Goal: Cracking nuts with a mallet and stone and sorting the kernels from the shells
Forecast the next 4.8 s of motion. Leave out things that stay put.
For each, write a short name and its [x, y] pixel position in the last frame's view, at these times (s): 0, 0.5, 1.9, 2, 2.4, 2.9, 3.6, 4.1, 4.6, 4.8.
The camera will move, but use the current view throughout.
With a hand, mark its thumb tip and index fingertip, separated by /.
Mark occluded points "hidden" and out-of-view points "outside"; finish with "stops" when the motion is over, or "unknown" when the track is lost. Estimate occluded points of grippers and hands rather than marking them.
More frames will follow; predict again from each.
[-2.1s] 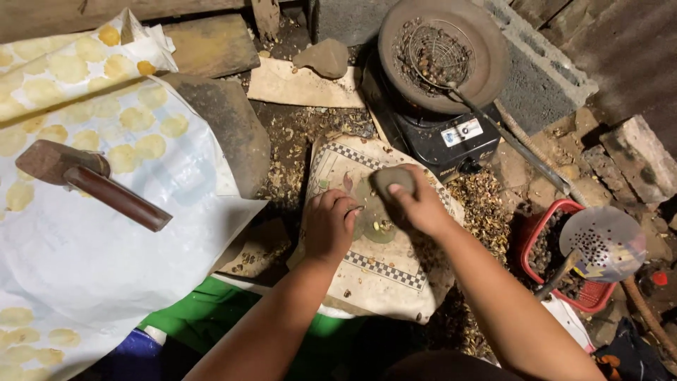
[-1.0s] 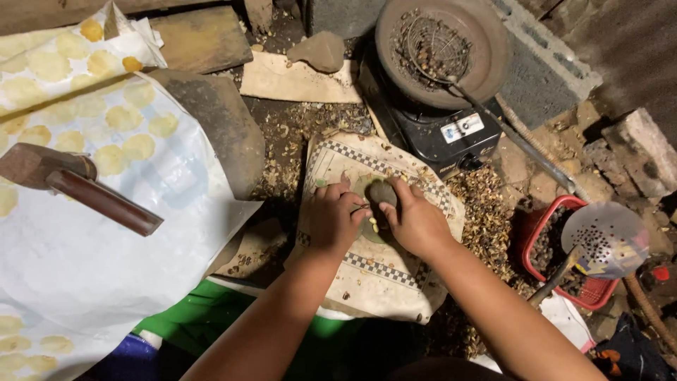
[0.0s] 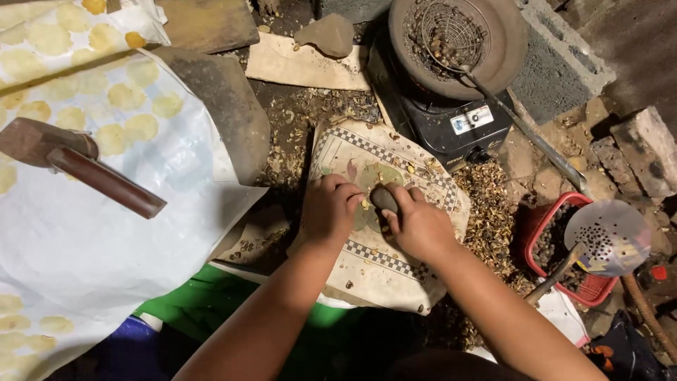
round grey stone: [384, 198] [377, 179] [442, 199] [452, 219] [455, 227] stops
handful of pale nut kernels: hidden hidden [372, 206] [372, 206] [372, 206] [372, 206] [341, 204] [357, 194] [345, 219] [344, 206]
left hand: [362, 200]/[356, 195] [346, 199]/[348, 192] [352, 212]/[328, 176] [353, 213]/[329, 178] [354, 217]/[333, 182] [348, 216]/[332, 182] [342, 190]/[347, 194] [362, 198]/[359, 209] [340, 189]/[343, 201] [340, 189]/[335, 209]
right hand: [389, 217]/[390, 189] [379, 195]/[382, 170] [428, 212]/[427, 178] [428, 236]/[433, 196] [411, 173]/[417, 162] [377, 211]/[373, 206] [379, 230]/[379, 220] [387, 249]/[384, 239] [400, 220]/[401, 221] [383, 225]/[383, 225]

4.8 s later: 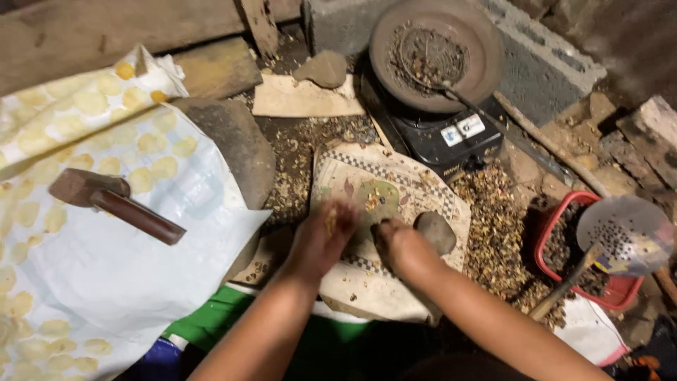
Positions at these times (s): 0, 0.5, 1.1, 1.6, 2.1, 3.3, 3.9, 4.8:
mallet with brown handle: [116, 204] [116, 204] [116, 204] [85, 156] [3, 147] [85, 198] [76, 198] [73, 218]
handful of pale nut kernels: [332, 221] [311, 264] outside hidden hidden hidden hidden hidden
left hand: [333, 209]/[329, 226] [323, 238]/[333, 229] outside outside [17, 210]/[17, 195] outside outside outside
right hand: [378, 239]/[379, 240] [352, 241]/[338, 224] [97, 227]/[113, 208] [26, 174]/[58, 164] outside [27, 220]/[58, 201] [19, 221]/[46, 200] [23, 247]/[40, 223]

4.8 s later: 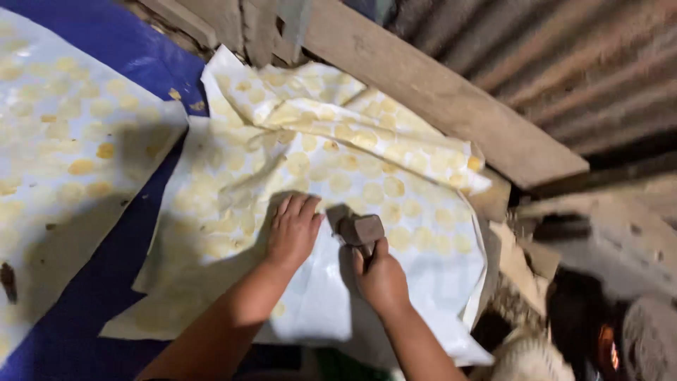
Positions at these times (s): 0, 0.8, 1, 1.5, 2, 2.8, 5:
mallet with brown handle: [365, 244] [390, 243] [367, 253] [363, 229] [336, 229] [338, 217] [418, 305]
white plastic sheet with yellow discs: [312, 212] [300, 203] [314, 219] [302, 214] [307, 220] [296, 225] [426, 266]
left hand: [315, 216]/[318, 201] [322, 228]/[327, 211] [310, 225]/[305, 208] [310, 230]/[306, 223] [292, 230]/[291, 222] [238, 233]/[247, 218] unknown
right hand: [353, 255]/[372, 248] [372, 254]/[371, 260] [359, 259]/[377, 254] [354, 238]/[367, 241] [326, 242]/[347, 232] [331, 229]/[349, 225] outside

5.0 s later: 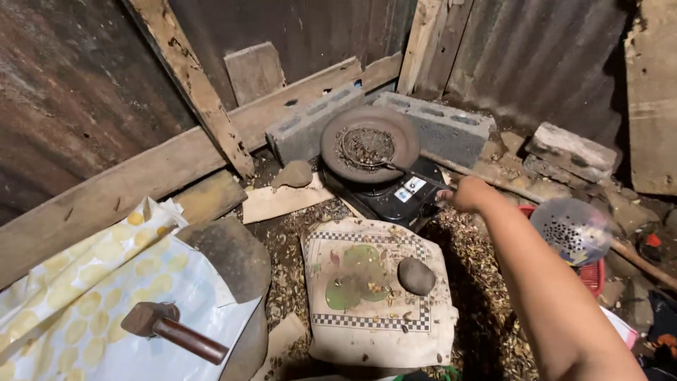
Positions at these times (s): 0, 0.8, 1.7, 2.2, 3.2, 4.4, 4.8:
round grey stone: [416, 276] [416, 276] [416, 276] [415, 263] [373, 254] [378, 250] [369, 259]
long-handled wire skimmer: [396, 167] [365, 152] [379, 167] stops
right hand: [436, 193]/[449, 188] [373, 145]/[376, 145] [351, 211]/[345, 204] [398, 271]/[398, 249] [366, 262]/[365, 244] [366, 251]/[369, 234] [363, 265]/[356, 247]

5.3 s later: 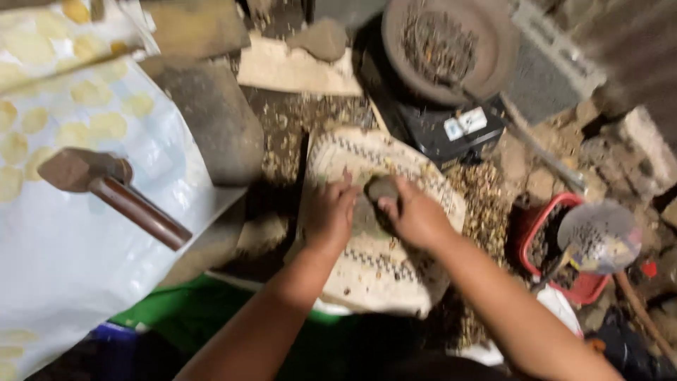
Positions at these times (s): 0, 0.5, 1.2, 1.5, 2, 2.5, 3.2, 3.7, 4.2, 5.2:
round grey stone: [382, 190] [383, 201] [369, 206] [358, 187] [356, 190] [347, 173] [421, 222] [427, 228] [434, 233] [429, 238]
left hand: [355, 206]/[358, 194] [364, 210]/[360, 197] [352, 200]/[351, 195] [342, 201]/[338, 184] [345, 199]/[337, 188] [338, 198]/[320, 168] [338, 222]/[328, 193] [342, 294]/[347, 269] [354, 246]/[359, 246] [353, 252]/[352, 224]
right hand: [384, 203]/[386, 178] [385, 218]/[386, 190] [372, 220]/[369, 194] [363, 203]/[363, 175] [364, 202]/[362, 176] [352, 190]/[355, 162] [396, 236]/[398, 218] [393, 222]/[391, 221] [408, 253]/[419, 219] [408, 254]/[408, 220]

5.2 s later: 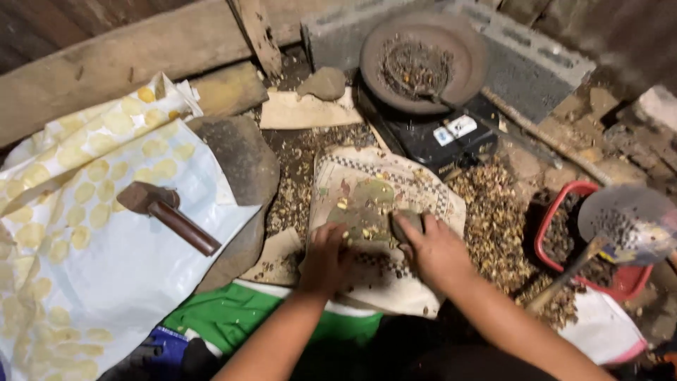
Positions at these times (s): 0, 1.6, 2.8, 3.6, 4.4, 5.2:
mallet with brown handle: [167, 215] [167, 215] [175, 138] [180, 147] [128, 139] [66, 105]
handful of pale nut kernels: [365, 232] [286, 240] hidden hidden hidden hidden
left hand: [353, 250]/[349, 225] [294, 220]/[305, 214] [139, 173]/[138, 170] [126, 190]/[118, 185] [123, 185]/[118, 185] [112, 195]/[111, 186]
right hand: [399, 246]/[396, 216] [305, 214]/[313, 201] [153, 152]/[168, 143] [158, 158]/[182, 154] [93, 157]/[121, 148] [21, 132]/[53, 145]

